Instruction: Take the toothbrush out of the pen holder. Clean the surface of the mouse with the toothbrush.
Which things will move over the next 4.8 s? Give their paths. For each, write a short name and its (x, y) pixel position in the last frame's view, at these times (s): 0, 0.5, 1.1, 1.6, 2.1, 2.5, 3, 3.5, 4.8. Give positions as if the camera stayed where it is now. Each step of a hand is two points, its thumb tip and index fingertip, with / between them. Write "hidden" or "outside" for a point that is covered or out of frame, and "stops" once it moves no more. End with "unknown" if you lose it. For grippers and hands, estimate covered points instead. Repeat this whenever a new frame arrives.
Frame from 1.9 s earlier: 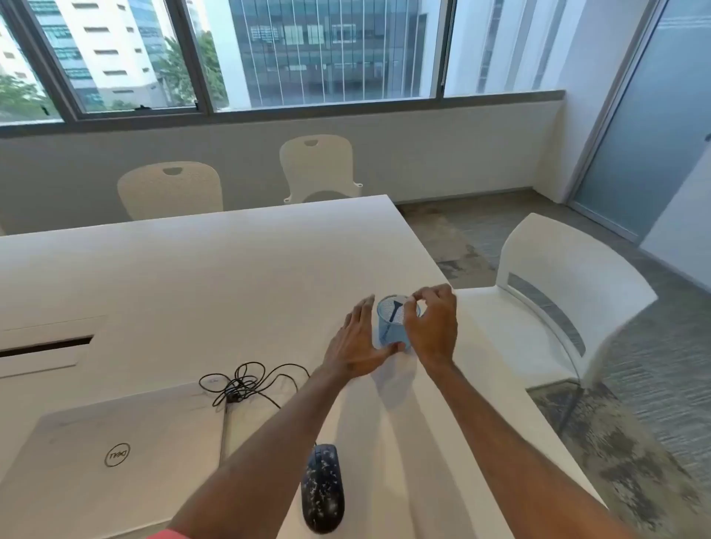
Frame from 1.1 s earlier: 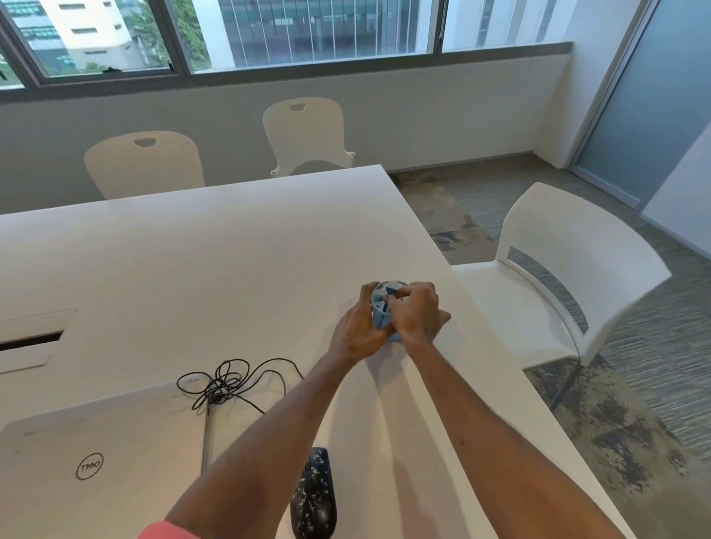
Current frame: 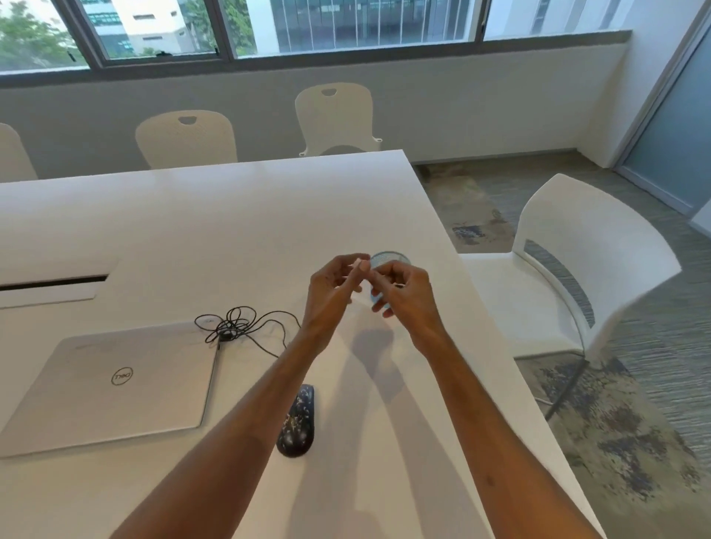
small blue toothbrush: (370, 295) (347, 330) (339, 381) (341, 396) (337, 395) (335, 396) (333, 405) (343, 456) outside
black wired mouse: (297, 421) (297, 421) (297, 421) (297, 421) (297, 421) (294, 418) (294, 429) (293, 493) outside
left hand: (364, 263)/(368, 259) (317, 329)/(318, 329) (270, 403)/(269, 381) (298, 482)/(272, 373) (300, 469)/(287, 375) (307, 469)/(290, 377) (303, 482)/(289, 391) outside/(283, 442) outside
right hand: (368, 269)/(372, 276) (351, 328)/(344, 330) (353, 376)/(338, 384) (352, 391)/(341, 397) (348, 386)/(337, 394) (345, 388)/(333, 398) (346, 394)/(333, 406) (351, 452)/(345, 454) outside

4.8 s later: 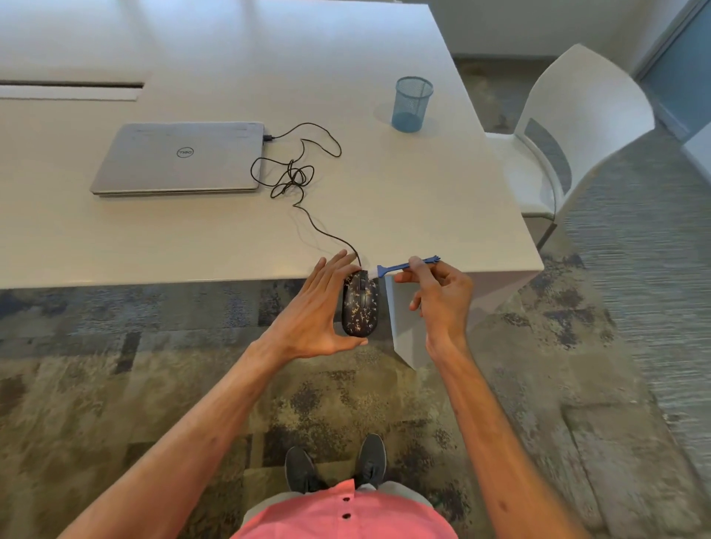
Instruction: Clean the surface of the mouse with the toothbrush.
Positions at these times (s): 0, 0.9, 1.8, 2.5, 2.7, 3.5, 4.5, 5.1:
small blue toothbrush: (407, 266) (398, 294) (414, 288) (412, 289) (399, 290) (410, 300) (411, 295) (418, 300)
black wired mouse: (360, 303) (355, 320) (356, 309) (359, 304) (361, 303) (362, 302) (364, 292) (363, 286)
left hand: (371, 337)/(354, 261) (364, 355)/(353, 277) (366, 344)/(354, 265) (368, 339)/(356, 260) (369, 338)/(357, 258) (372, 337)/(358, 259) (374, 328)/(358, 250) (375, 323)/(356, 244)
right hand: (419, 259)/(409, 271) (410, 287)/(402, 295) (424, 281)/(414, 292) (426, 283)/(417, 287) (410, 283)/(399, 293) (420, 293)/(410, 302) (424, 288)/(413, 298) (431, 293)/(420, 302)

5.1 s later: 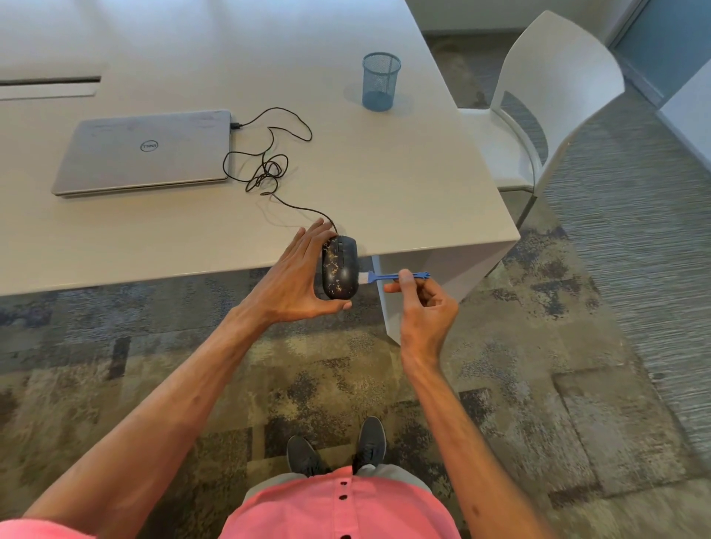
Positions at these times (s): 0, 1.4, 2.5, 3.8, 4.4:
small blue toothbrush: (394, 277) (384, 288) (398, 291) (349, 306) (355, 296)
left hand: (354, 303)/(330, 226) (358, 303)/(331, 229) (363, 301)/(332, 231) (366, 296)/(328, 233) (365, 291)/(328, 231)
right hand: (407, 269)/(396, 278) (397, 284)/(387, 288) (410, 290)/(404, 296) (350, 303)/(353, 298) (356, 294)/(360, 287)

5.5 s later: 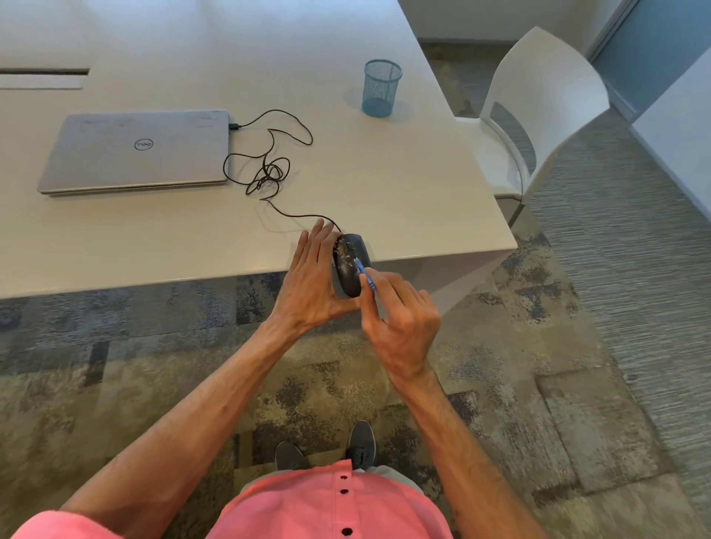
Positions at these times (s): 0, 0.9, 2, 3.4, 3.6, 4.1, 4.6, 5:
small blue toothbrush: (366, 276) (349, 284) (359, 269) (369, 258) (356, 264) (346, 254) (337, 267) (341, 253)
left hand: (376, 291)/(332, 231) (363, 286)/(331, 228) (369, 296)/(331, 234) (372, 297)/(334, 232) (361, 285)/(335, 232) (358, 287)/(328, 234) (349, 279)/(330, 230) (363, 286)/(330, 226)
right hand: (370, 278)/(374, 269) (352, 284)/(355, 276) (364, 271)/(367, 262) (373, 262)/(375, 253) (359, 266)/(362, 254) (353, 254)/(355, 246) (342, 264)/(342, 261) (348, 252)/(349, 245)

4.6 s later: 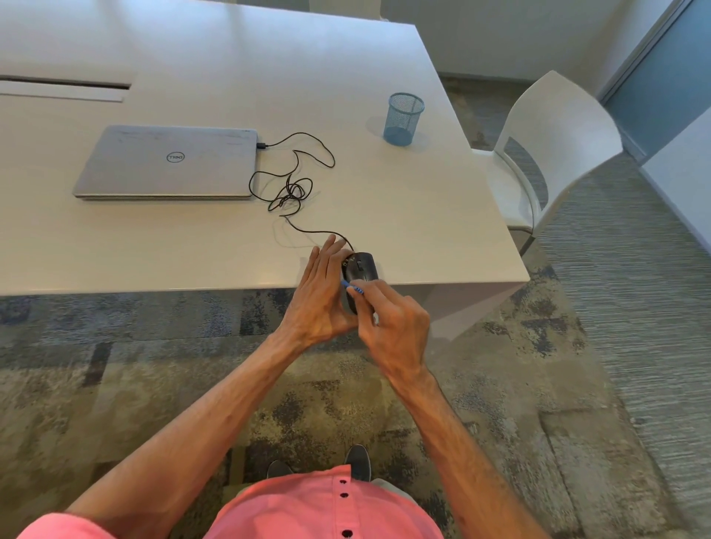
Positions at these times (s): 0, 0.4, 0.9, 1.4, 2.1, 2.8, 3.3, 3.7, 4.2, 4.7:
small blue toothbrush: (354, 288) (359, 275) (368, 269) (352, 287) (352, 281) (361, 272) (382, 256) (381, 274) (376, 264) (382, 259)
left hand: (364, 300)/(348, 251) (377, 309)/(348, 247) (379, 309)/(346, 248) (369, 301)/(347, 247) (377, 309)/(348, 246) (376, 305)/(347, 245) (377, 312)/(348, 243) stops
right hand: (359, 286)/(359, 282) (366, 274)/(367, 267) (373, 267)/(372, 259) (353, 281)/(349, 279) (359, 275)/(354, 267) (366, 272)/(362, 263) (388, 254)/(385, 248) (385, 267)/(386, 272) (378, 263)/(380, 266) (387, 262)/(384, 259)

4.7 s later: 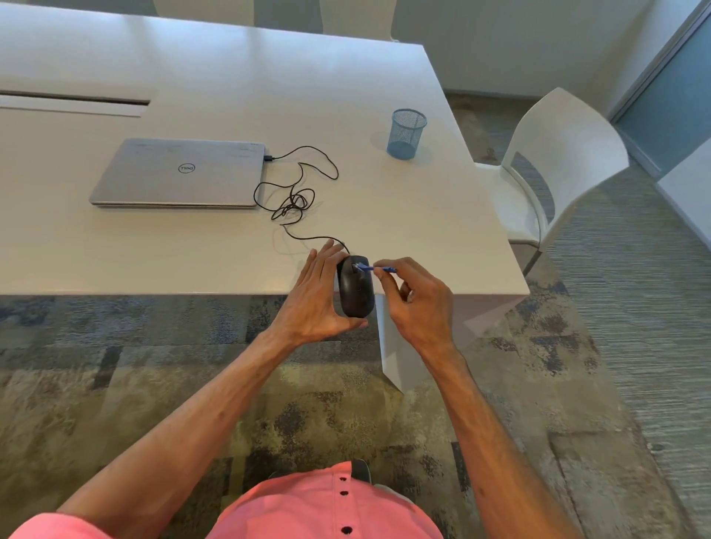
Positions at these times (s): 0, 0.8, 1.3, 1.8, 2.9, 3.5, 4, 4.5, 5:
small blue toothbrush: (375, 268) (377, 266) (377, 291) (369, 298) (387, 275) (389, 267) (389, 271) (395, 280) (402, 281)
black wired mouse: (355, 287) (357, 280) (354, 280) (350, 278) (351, 274) (351, 279) (351, 277) stops
left hand: (369, 320)/(342, 251) (373, 313)/(342, 247) (370, 311)/(338, 247) (364, 310)/(334, 247) (367, 306)/(334, 243) (367, 311)/(336, 243) stops
right hand: (381, 271)/(378, 267) (381, 265)/(380, 266) (382, 280)/(384, 293) (373, 291)/(378, 297) (394, 269)/(392, 277) (400, 260)/(392, 275) (402, 264)/(394, 276) (407, 271)/(399, 278) (412, 275)/(405, 280)

